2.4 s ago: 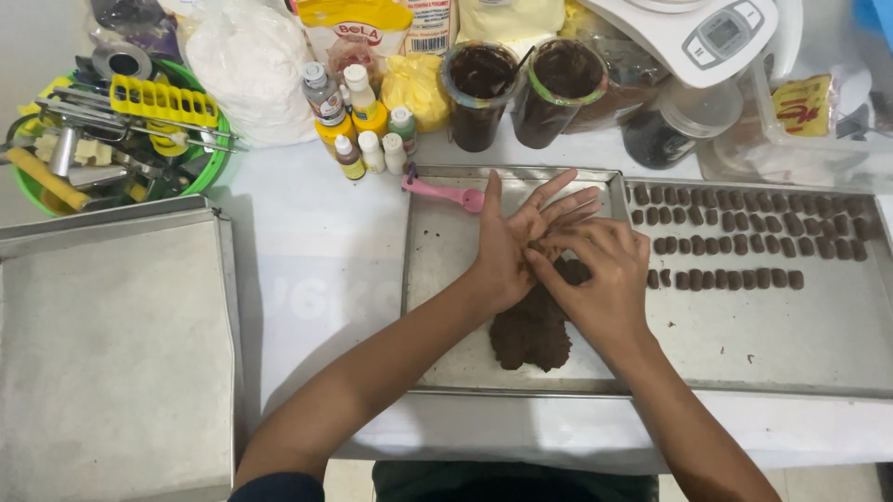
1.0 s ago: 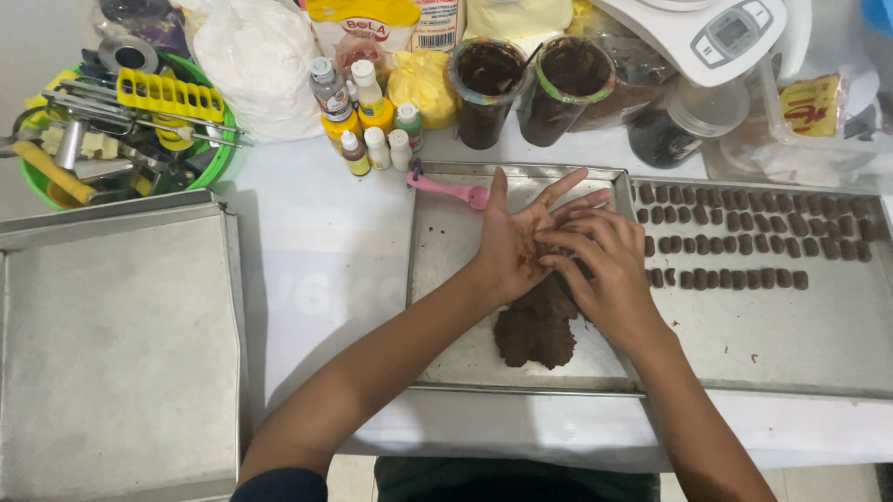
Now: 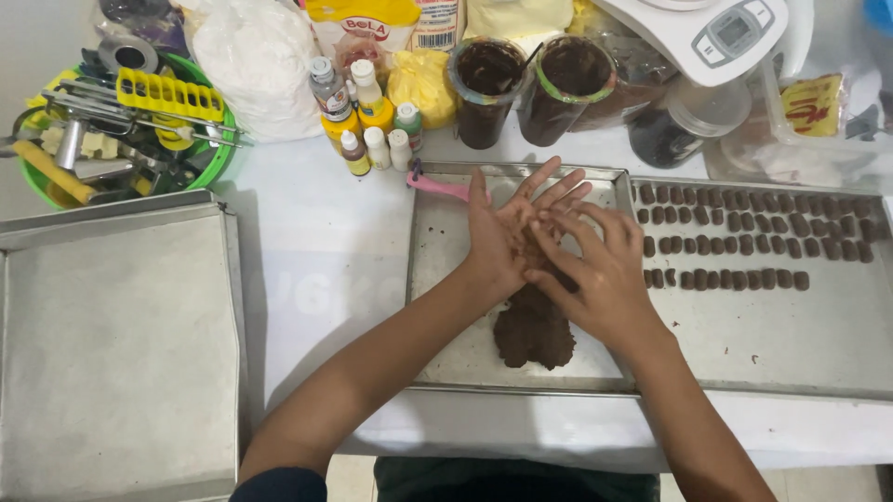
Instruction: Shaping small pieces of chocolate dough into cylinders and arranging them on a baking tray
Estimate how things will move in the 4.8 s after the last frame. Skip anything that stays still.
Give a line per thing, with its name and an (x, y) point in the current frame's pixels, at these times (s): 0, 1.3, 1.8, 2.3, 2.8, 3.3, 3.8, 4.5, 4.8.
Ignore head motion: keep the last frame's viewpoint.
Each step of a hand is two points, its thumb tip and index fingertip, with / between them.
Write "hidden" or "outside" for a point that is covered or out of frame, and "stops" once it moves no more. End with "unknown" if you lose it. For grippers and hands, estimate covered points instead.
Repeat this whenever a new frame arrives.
small chocolate dough piece: (540, 220) (535, 250) (538, 253) (577, 237) (842, 276) (828, 279) stops
left hand: (471, 178)/(555, 159) (497, 176)/(573, 183) (500, 175)/(576, 183) (496, 165)/(583, 170) (497, 167)/(581, 172) (501, 166)/(584, 171) (490, 164)/(580, 164) (485, 166)/(572, 160) (487, 165)/(570, 160)
right hand: (525, 272)/(528, 232) (545, 260)/(536, 238) (544, 260)/(538, 241) (574, 255)/(574, 231) (828, 289)/(830, 268) (823, 296)/(819, 271) (825, 300)/(836, 264) (619, 328)/(627, 282) (615, 326)/(629, 296)

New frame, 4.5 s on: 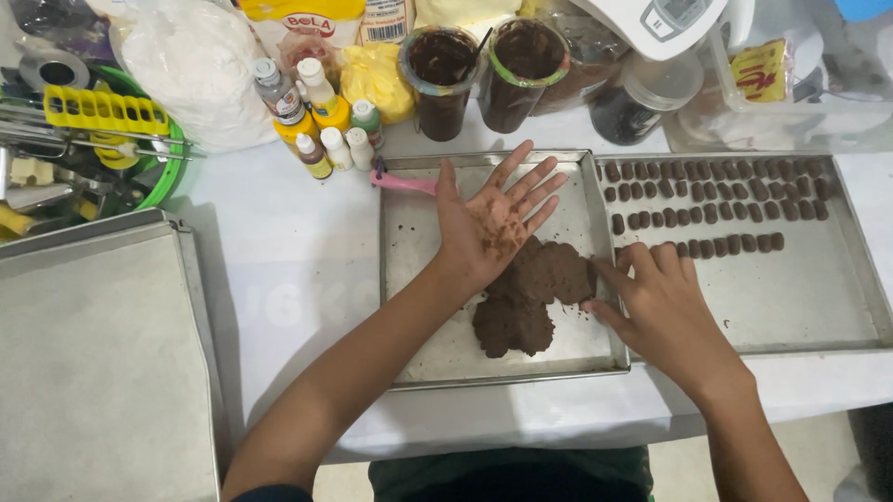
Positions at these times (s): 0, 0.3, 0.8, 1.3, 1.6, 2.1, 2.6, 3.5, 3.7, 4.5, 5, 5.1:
small chocolate dough piece: hidden (588, 287) (583, 303) (564, 253) (514, 239) (521, 224) hidden hidden hidden (532, 199) hidden hidden
left hand: (445, 157)/(531, 144) (446, 156)/(530, 144) (444, 155)/(527, 142) (462, 158)/(546, 151) (469, 158)/(556, 161) (462, 168)/(554, 173) (452, 163)/(553, 171) (467, 175)/(544, 196) (459, 156)/(552, 179) (456, 165)/(549, 174) stops
right hand: (592, 307)/(596, 261) (588, 305)/(599, 275) (596, 321)/(598, 316) (572, 262)/(565, 252) (521, 242)/(531, 231) (510, 263)/(517, 213) (509, 311)/(500, 257) (508, 268)/(519, 188) (543, 275)/(515, 220) (539, 251)/(524, 200) (524, 293)/(493, 242) (542, 278)/(512, 239)

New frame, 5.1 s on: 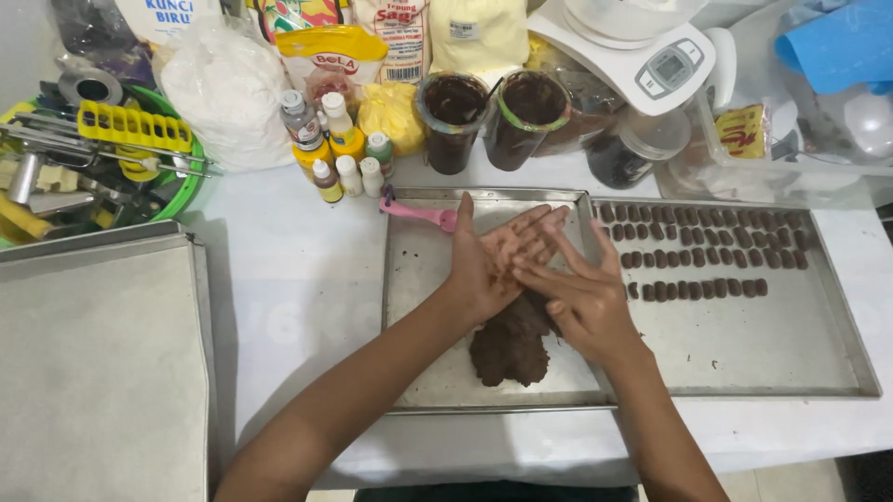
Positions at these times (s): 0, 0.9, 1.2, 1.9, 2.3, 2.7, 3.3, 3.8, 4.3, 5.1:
small chocolate dough piece: hidden hidden hidden (512, 263) (518, 271) (516, 270) (516, 272) (518, 274) (535, 270) (778, 291)
left hand: (459, 200)/(548, 214) (454, 198)/(542, 203) (456, 200)/(542, 198) (473, 207)/(559, 221) (494, 212)/(560, 237) (486, 206)/(563, 229) (487, 209)/(563, 229) (485, 210)/(560, 231) (482, 212)/(560, 230) (482, 199)/(569, 213)
right hand: (543, 309)/(514, 271) (502, 349)/(495, 273) (501, 338)/(497, 267) (533, 284)/(535, 250) (526, 285)/(525, 262) (523, 286)/(523, 264) (524, 288)/(525, 260) (523, 287)/(525, 266) (538, 282)/(543, 261) (784, 307)/(783, 283)

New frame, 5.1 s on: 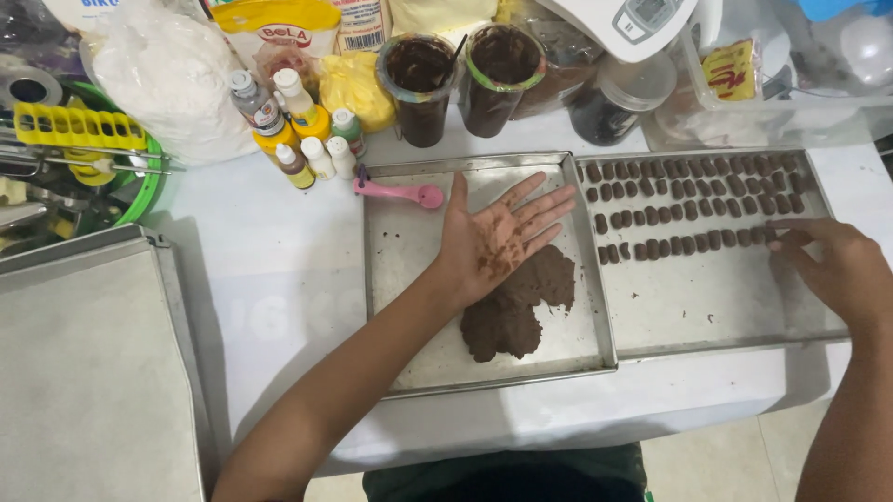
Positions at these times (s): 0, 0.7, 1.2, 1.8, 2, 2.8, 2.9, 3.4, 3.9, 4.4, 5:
small chocolate dough piece: hidden hidden hidden (573, 288) (570, 295) (504, 250) (504, 248) (504, 245) (503, 242) (501, 235) hidden
right hand: (779, 250)/(777, 225) (738, 249)/(746, 224) (568, 312)/(574, 257) (580, 303)/(587, 284) (576, 310)/(585, 299) (521, 263)/(515, 254) (514, 255)/(517, 251) (517, 263)/(517, 254) (508, 248)/(516, 242) (525, 246)/(504, 240) (501, 258)/(500, 222)

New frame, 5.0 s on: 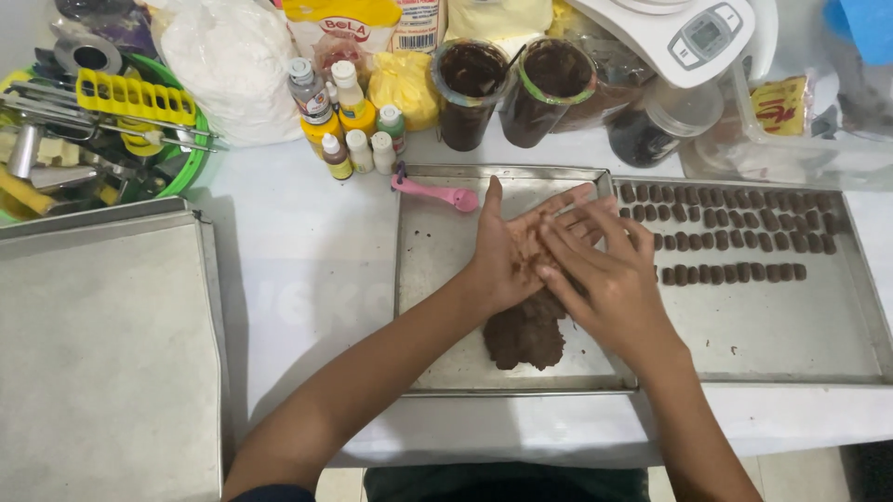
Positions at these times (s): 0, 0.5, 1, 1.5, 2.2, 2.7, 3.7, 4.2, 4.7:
right hand: (537, 269)/(540, 233) (540, 315)/(534, 274) (531, 299)/(536, 219) (583, 295)/(540, 258) (574, 270)/(557, 212) (548, 332)/(515, 263) (576, 310)/(536, 263) (543, 355)/(508, 268) (548, 335)/(520, 242)

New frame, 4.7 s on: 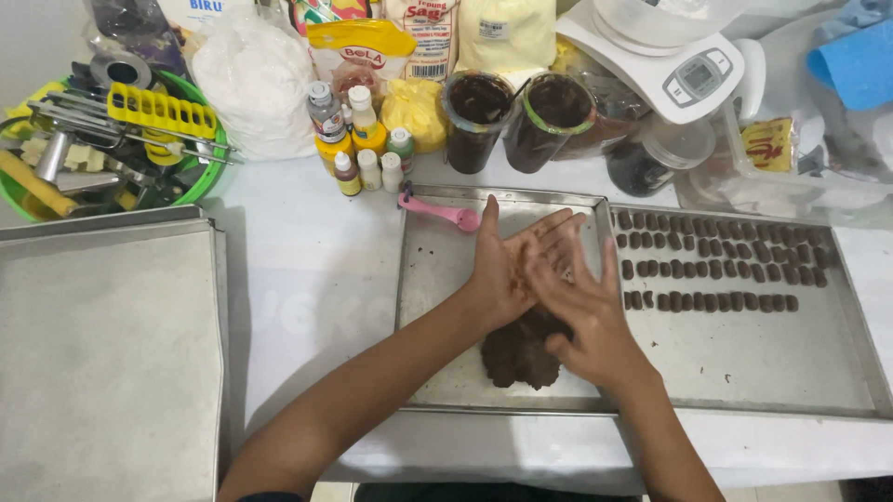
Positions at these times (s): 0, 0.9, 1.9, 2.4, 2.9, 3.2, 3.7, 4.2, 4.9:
small chocolate dough piece: hidden (524, 279) (530, 289) (529, 284) (527, 278) (529, 279) (634, 274) (816, 309) (804, 303)
left hand: (481, 200)/(568, 213) (498, 210)/(576, 233) (511, 212)/(576, 246) (501, 205)/(587, 233) (493, 196)/(590, 213) (504, 209)/(576, 214) (499, 195)/(577, 210) stops
right hand: (546, 355)/(520, 264) (545, 299)/(545, 266) (534, 300)/(536, 279) (537, 296)/(532, 280) (532, 296)/(533, 271) (525, 294)/(530, 272) (620, 285)/(619, 269) (820, 310)/(828, 311) (820, 303)/(818, 300)

